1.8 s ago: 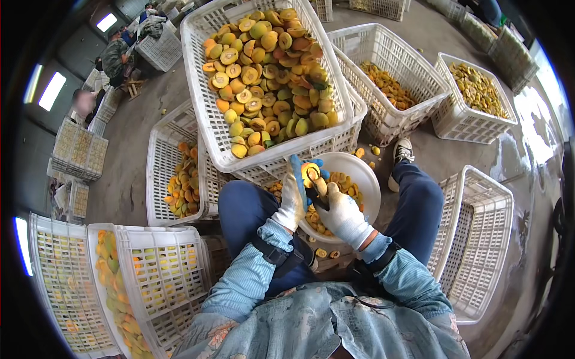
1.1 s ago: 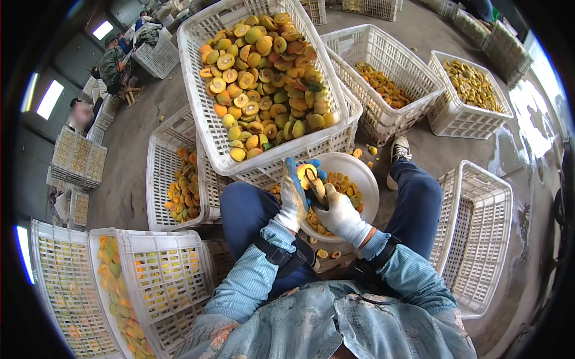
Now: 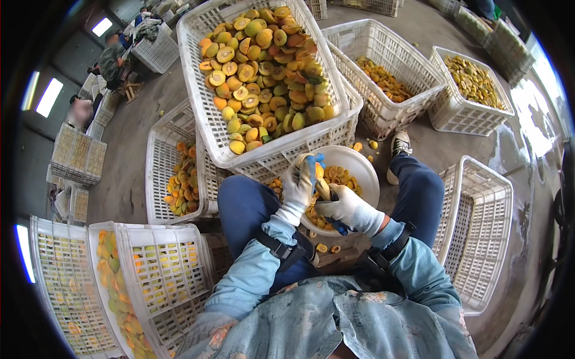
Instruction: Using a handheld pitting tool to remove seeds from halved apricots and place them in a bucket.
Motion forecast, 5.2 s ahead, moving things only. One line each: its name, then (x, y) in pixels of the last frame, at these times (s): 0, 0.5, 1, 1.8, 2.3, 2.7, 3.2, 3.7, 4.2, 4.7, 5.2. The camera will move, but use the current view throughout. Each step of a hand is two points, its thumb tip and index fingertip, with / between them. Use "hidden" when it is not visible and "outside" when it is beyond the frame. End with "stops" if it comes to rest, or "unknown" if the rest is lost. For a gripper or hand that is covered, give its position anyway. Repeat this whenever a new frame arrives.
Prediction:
wooden-handled pitting tool: (323, 188) (320, 197) (321, 204) (350, 192) (340, 192) (341, 188) (316, 178) (324, 181) stops
orange apricot half: (317, 171) (315, 179) (318, 188) hidden hidden hidden hidden hidden hidden hidden hidden
yellow apricot half: hidden hidden hidden hidden hidden (285, 94) (291, 165) (302, 162) (312, 166) (317, 164) (320, 163)
left hand: (306, 158)/(317, 158) (300, 153)/(324, 167) (310, 159)/(328, 177) (208, 135)/(193, 120) (306, 107)/(284, 82) (281, 86)/(274, 88) (272, 146)/(301, 153) (285, 158)/(305, 143) (298, 151)/(311, 148) (309, 159)/(316, 150) (308, 156)/(320, 152)
right hand: (325, 217)/(323, 214) (319, 218)/(316, 220) (322, 222)/(325, 227) (345, 203)/(352, 192) (338, 208)/(349, 199) (338, 202)/(346, 192) (314, 200)/(324, 183) (320, 200)/(332, 188) (317, 199)/(328, 189) (320, 201)/(319, 198) (316, 198)/(316, 195)

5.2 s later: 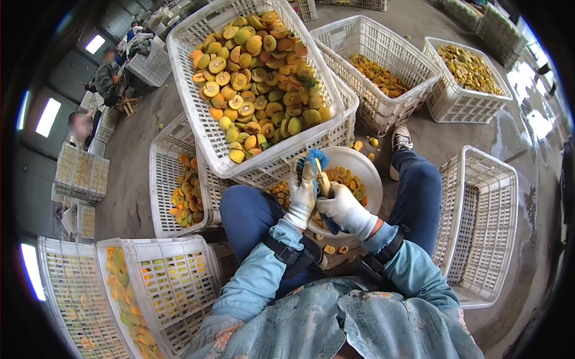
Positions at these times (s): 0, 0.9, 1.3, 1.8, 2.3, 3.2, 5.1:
wooden-handled pitting tool: (323, 183) (326, 187) (326, 187) (323, 197) (322, 202) (341, 187) (333, 170)
yellow apricot half: (318, 166) hidden hidden (314, 184) (320, 183) (210, 179) hidden
left hand: (306, 160)/(318, 155) (316, 164)/(320, 160) (315, 158)/(322, 156) (309, 162)/(325, 175) (315, 165)/(328, 175) (199, 168)/(203, 162) (257, 117)/(272, 117)
right hand: (317, 201)/(318, 198) (315, 205)/(315, 201) (316, 206)/(316, 207) (323, 225)/(324, 224) (319, 224)/(323, 228) (344, 207)/(350, 194) (328, 192)/(327, 179)

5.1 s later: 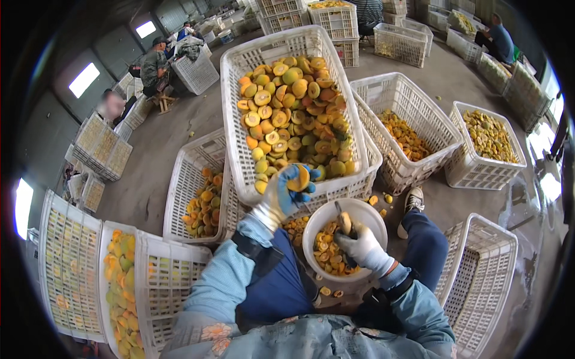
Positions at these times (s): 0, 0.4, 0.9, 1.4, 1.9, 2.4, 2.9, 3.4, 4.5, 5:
wooden-handled pitting tool: (345, 222) (334, 229) (332, 233) (332, 240) (331, 246) (359, 244) (359, 229) (365, 193) (356, 198) (356, 199)
yellow-orange apricot half: (299, 178) (322, 218) (328, 218) (329, 224) (332, 226) (304, 214) (273, 199) hidden hidden hidden
left hand: (287, 161)/(300, 163) (305, 197)/(331, 202) (310, 200)/(332, 206) (316, 199)/(335, 212) (322, 200)/(340, 219) (329, 216)/(334, 203) (280, 198)/(281, 184) (223, 193)/(206, 175) (254, 186)/(244, 168) (254, 184)/(245, 167)
right hand: (336, 240)/(338, 228) (328, 248)/(340, 237) (324, 253)/(331, 241) (325, 260)/(326, 259) (322, 257)/(320, 254) (346, 250)/(350, 254) (347, 245)/(352, 229) (351, 203)/(357, 210) (348, 208)/(349, 212) (350, 209)/(349, 212)

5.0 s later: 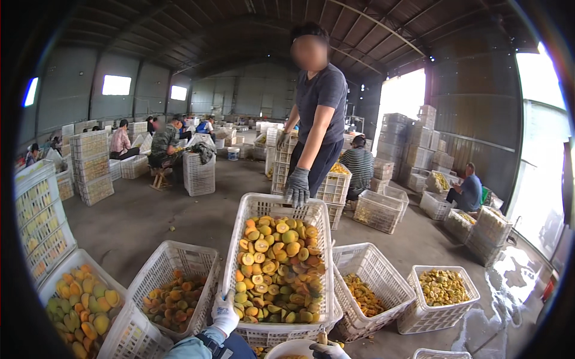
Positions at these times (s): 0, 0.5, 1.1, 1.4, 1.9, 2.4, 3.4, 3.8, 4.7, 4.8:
wooden-handled pitting tool: (323, 338) (319, 339) hidden hidden hidden hidden (251, 352) (360, 290) (328, 234) (339, 237)
left hand: (235, 307)/(232, 292) (235, 302)/(230, 291) outside outside unknown

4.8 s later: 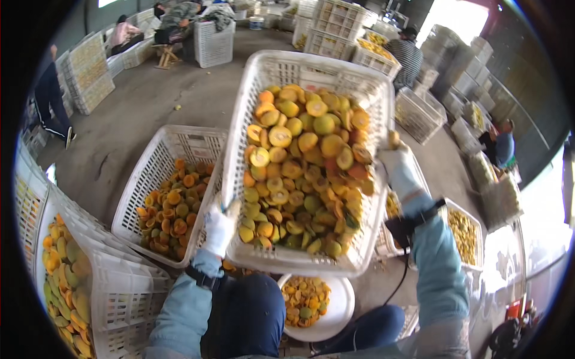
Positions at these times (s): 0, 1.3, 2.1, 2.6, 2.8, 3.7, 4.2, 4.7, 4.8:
wooden-handled pitting tool: (394, 140) (408, 211) (337, 322) (324, 318) (321, 314) (312, 316) stops
white crate of halved apricots: (307, 166) (308, 185) (309, 195) stops
pale yellow apricot half: hidden hidden (303, 232) (303, 292) (307, 296) (308, 300) (310, 298) (315, 299) (316, 299)
left hand: (231, 205)/(224, 197) (232, 220)/(221, 199) (306, 238)/(307, 222) (296, 277)/(314, 279) (302, 282)/(318, 286) (305, 283)/(315, 291) (311, 285)/(316, 290) (313, 286)/(321, 290) (313, 286)/(322, 291)
right hand: (373, 149)/(373, 146) (392, 222)/(394, 209) (325, 328)/(324, 322) (313, 327)/(327, 312) (310, 323)/(327, 311) (306, 326)/(310, 321) (301, 329)/(303, 328) (302, 327)/(306, 320) (303, 326)/(309, 317)

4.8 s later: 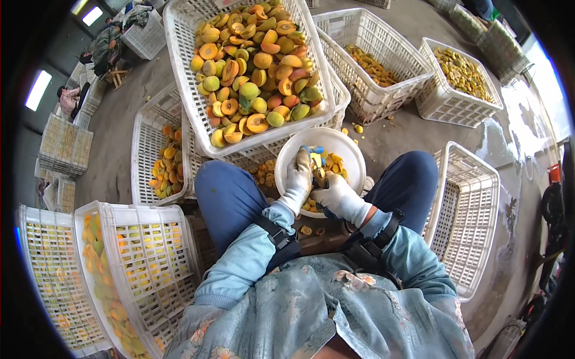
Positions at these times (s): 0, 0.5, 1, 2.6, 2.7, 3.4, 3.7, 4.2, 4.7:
wooden-handled pitting tool: (320, 178) (321, 182) (322, 185) (328, 182) (327, 181) (331, 175) (323, 174) (309, 181) (308, 188)
golden apricot half: hidden hidden hidden hidden hidden (275, 132) (283, 160) (298, 169) (302, 172)
left hand: (304, 146)/(320, 151) (309, 146)/(326, 158) (307, 145)/(331, 155) (229, 89)/(223, 93) (231, 93)/(221, 94) (265, 122)/(271, 116) (260, 138)/(289, 145) (277, 144)/(294, 159) (289, 144)/(299, 163)
right hand: (312, 194)/(318, 185) (314, 201)/(316, 199) (314, 205)/(312, 195) (327, 193)/(333, 187) (327, 192)/(333, 187) (322, 190)/(322, 186) (317, 189)/(319, 172) (309, 201)/(316, 179) (304, 207)/(316, 193)

